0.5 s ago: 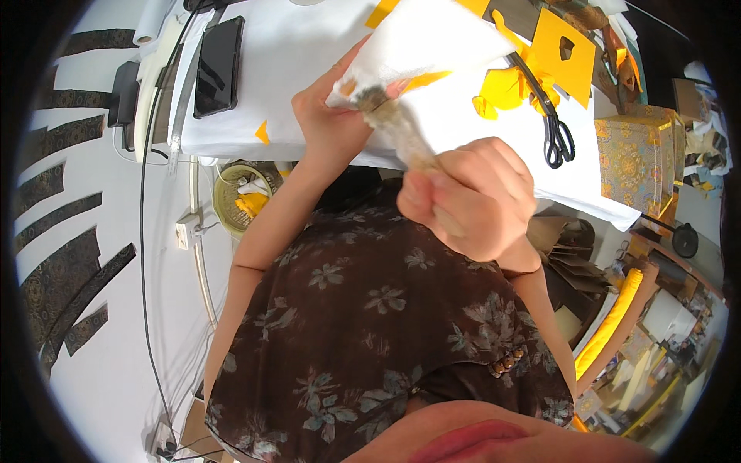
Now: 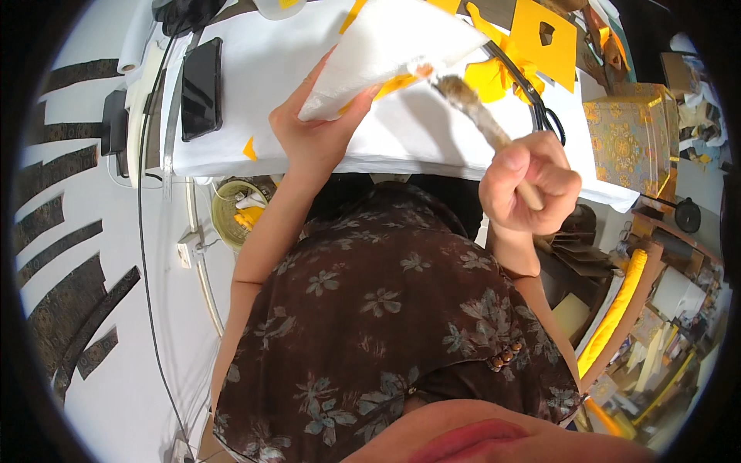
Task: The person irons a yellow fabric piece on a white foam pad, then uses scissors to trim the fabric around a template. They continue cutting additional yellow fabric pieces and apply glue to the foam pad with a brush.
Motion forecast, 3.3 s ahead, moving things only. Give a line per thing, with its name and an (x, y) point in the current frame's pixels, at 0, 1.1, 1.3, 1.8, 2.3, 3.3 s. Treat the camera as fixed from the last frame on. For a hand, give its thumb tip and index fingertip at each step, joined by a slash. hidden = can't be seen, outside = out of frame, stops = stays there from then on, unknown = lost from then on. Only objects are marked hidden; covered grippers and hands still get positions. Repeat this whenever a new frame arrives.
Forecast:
wooden-handled glue brush: (486, 125) (519, 85) (555, 88) (531, 93) (514, 102) (490, 104)
right hand: (486, 136)/(516, 159) (538, 105)/(546, 130) (578, 106)/(585, 114) (531, 121)/(549, 107) (517, 133)/(529, 113) (509, 141)/(511, 113)

